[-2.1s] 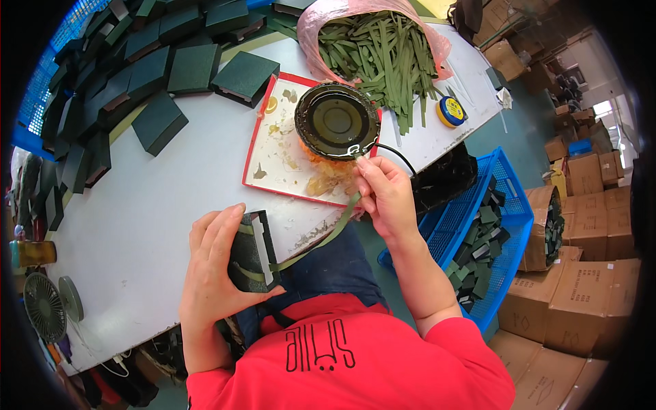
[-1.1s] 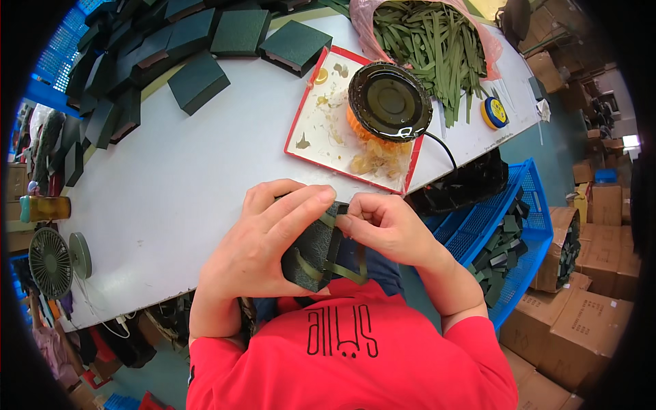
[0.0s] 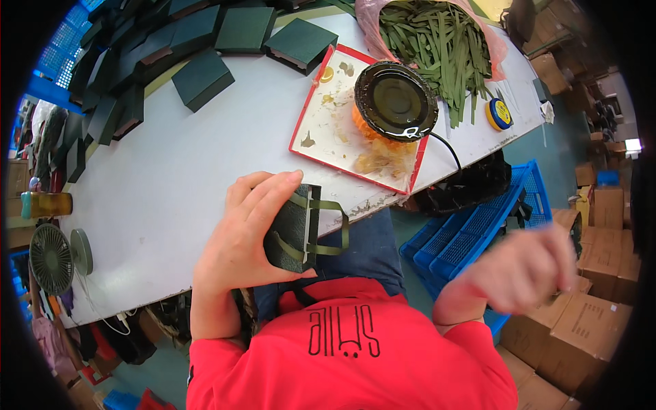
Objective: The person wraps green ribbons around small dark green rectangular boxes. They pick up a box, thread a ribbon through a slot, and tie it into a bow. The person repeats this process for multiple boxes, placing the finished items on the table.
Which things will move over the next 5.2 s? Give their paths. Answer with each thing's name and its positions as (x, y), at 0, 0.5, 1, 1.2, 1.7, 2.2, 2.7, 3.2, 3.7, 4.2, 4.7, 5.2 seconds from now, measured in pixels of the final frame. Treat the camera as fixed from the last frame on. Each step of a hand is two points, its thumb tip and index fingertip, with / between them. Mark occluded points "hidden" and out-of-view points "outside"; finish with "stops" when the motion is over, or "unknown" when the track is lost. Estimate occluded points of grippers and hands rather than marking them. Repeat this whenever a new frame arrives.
small dark green box: (292, 229) (292, 234) (309, 237) (311, 235) (313, 237) (306, 236) (315, 248) (206, 230) (138, 255) stops
olive green ribbon: (345, 230) (347, 216) (353, 210) (355, 209) (358, 218) (362, 226) (354, 238) (279, 216) (157, 184) stops
small dark green box: (203, 79) (203, 79) (203, 79) (203, 79) (203, 79) (203, 79) (203, 79) (203, 79) (203, 79) (213, 77) (221, 177) (237, 179)
left hand: (305, 267)/(300, 178) (310, 263)/(305, 174) (322, 263)/(327, 183) (322, 259)/(331, 181) (325, 252)/(341, 190) (320, 261)/(322, 178) (320, 273)/(322, 186) (233, 257)/(202, 189) (149, 225)/(131, 192) (223, 88)/(205, 56) (218, 222)/(231, 159) (247, 207)/(231, 148)
right hand: (557, 281)/(554, 281) (345, 238)/(343, 235) (340, 227)/(343, 234) (346, 236)/(345, 223) (330, 242)/(337, 236) (452, 190)/(443, 200) (373, 207)/(375, 203) (462, 177)/(459, 178) (480, 160)/(481, 152) (461, 96)/(460, 94) (461, 98)/(466, 106) (463, 110)/(461, 116)

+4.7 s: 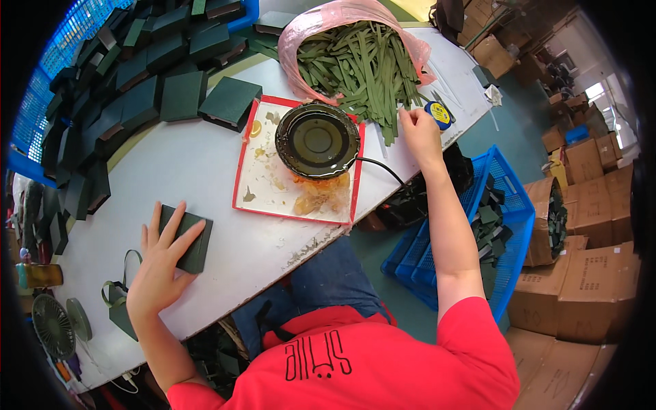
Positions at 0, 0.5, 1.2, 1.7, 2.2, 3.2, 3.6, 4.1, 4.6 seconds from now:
small dark green box: (184, 239) (198, 239) (202, 244) (205, 248) (212, 253) (232, 266) (248, 271) (261, 277) (238, 264)
olive green ribbon: hidden hidden (420, 182) (369, 195) (346, 174) (298, 264) (278, 289) (277, 282) (276, 273)
left hand: (192, 279)/(191, 221) (213, 261)/(188, 212) unknown
right hand: (397, 112)/(406, 118) (401, 124)/(401, 129) (422, 178)/(420, 173) (373, 200)/(358, 196) (351, 176)/(348, 183) (304, 267)/(306, 268) (279, 289)/(292, 290) (284, 290)/(303, 296) (309, 296)/(304, 302)

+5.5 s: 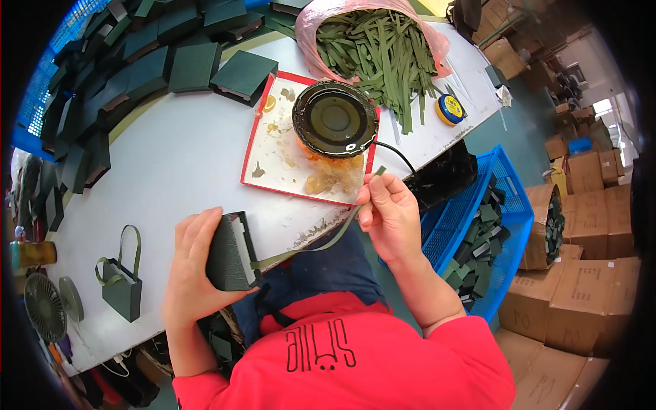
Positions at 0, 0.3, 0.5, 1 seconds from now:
olive green ribbon: (328, 243) (335, 234) (338, 231) (339, 230)
right hand: (377, 177)/(364, 177) (366, 162)/(357, 167) (364, 162)/(357, 168) (361, 155)/(364, 168)

